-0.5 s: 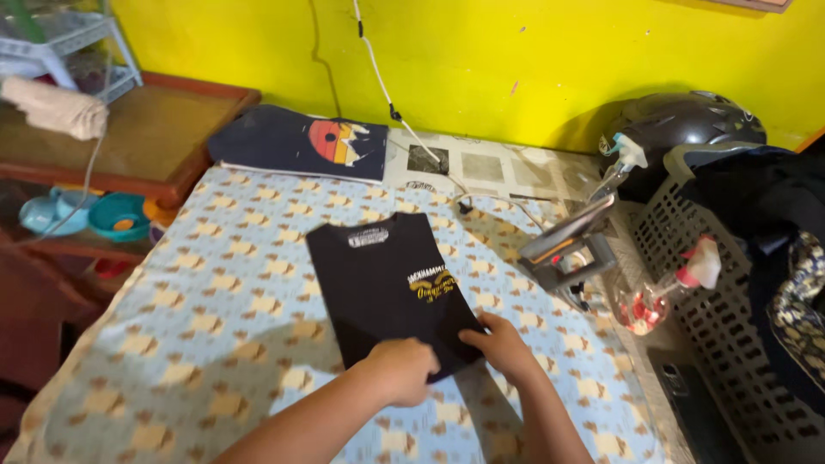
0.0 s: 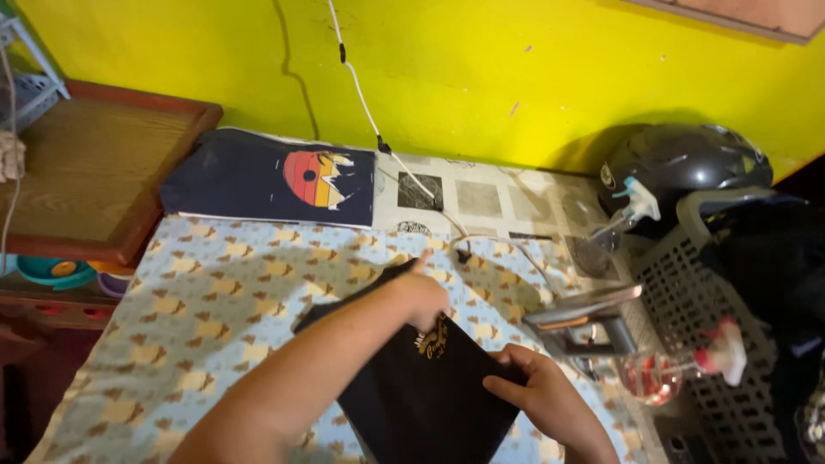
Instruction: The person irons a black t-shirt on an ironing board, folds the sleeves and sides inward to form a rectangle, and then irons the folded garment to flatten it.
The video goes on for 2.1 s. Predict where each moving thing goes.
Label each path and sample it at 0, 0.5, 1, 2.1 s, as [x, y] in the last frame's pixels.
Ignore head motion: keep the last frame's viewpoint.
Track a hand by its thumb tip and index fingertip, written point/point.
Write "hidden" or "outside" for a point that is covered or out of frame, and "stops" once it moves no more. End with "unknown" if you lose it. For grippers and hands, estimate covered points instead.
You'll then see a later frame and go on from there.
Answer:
folded black t-shirt with yellow logo: [415, 376] [362, 256] [297, 193] [307, 200]
left hand: [418, 323]/[436, 322] [303, 226]/[305, 218] [235, 147]/[246, 138] [269, 241]/[266, 202]
right hand: [486, 381]/[497, 378] [456, 266]/[472, 265] [378, 166]/[391, 159] [381, 235]/[398, 222]

